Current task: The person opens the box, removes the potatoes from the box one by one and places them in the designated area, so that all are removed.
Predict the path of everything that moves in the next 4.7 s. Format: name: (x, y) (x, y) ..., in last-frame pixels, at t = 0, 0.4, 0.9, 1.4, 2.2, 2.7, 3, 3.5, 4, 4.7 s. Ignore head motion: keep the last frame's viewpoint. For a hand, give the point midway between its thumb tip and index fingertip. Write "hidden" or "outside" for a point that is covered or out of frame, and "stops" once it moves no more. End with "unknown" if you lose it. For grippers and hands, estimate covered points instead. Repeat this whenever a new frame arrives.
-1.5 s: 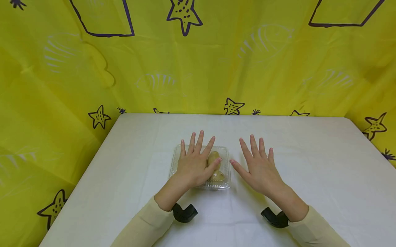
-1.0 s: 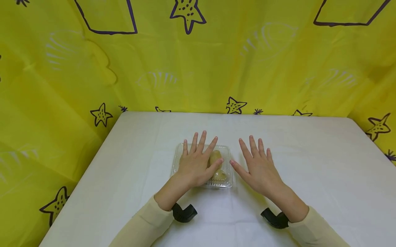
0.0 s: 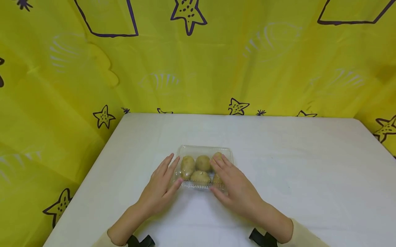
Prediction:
left hand: (183, 169) (177, 167) (175, 169) (176, 175) (176, 181) stops
right hand: (214, 176) (202, 182) (195, 180) (190, 179) (184, 178) (183, 180) (180, 182) (180, 185) (179, 185) (185, 179)

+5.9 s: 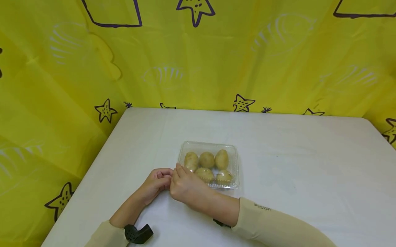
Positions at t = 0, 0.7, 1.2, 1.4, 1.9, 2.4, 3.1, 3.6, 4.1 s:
right hand: (178, 176) (176, 178) (176, 179) (176, 179) (177, 178) (177, 178) (177, 178) (177, 177) (186, 178)

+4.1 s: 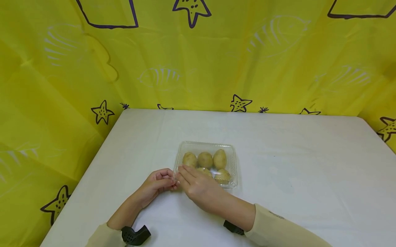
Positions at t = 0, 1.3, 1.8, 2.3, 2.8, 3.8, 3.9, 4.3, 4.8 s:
right hand: (184, 179) (211, 176) (218, 177) (222, 178) (223, 175) (229, 173) (229, 172) (235, 166) (235, 159)

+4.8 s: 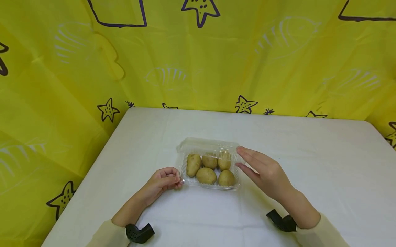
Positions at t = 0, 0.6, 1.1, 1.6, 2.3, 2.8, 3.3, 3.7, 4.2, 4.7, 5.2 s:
clear plastic clamshell box: (210, 163) (210, 162) (211, 160) (211, 156) (212, 151) (211, 149) (212, 148) (211, 148) (211, 148) stops
right hand: (241, 160) (241, 152) (242, 146) (242, 144) (241, 138) (241, 138) (240, 138) (240, 139) (240, 140) stops

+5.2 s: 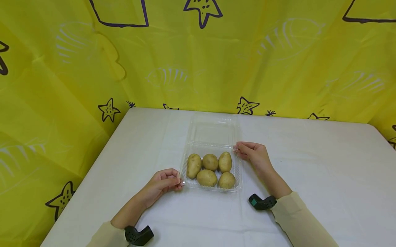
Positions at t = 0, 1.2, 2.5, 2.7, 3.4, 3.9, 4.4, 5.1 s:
right hand: (240, 144) (248, 144) (233, 152) (231, 153) (232, 160) (231, 161) (229, 163) (224, 163)

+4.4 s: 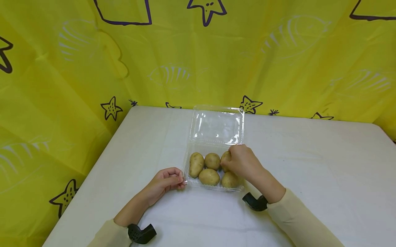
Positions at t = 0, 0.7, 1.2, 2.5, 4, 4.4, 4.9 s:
small oval potato: (227, 161) (227, 161) (227, 161) (226, 154) (254, 151) (257, 155) (257, 158)
right hand: (231, 162) (226, 163) (228, 162) (227, 155) (257, 150) (259, 154) (259, 156)

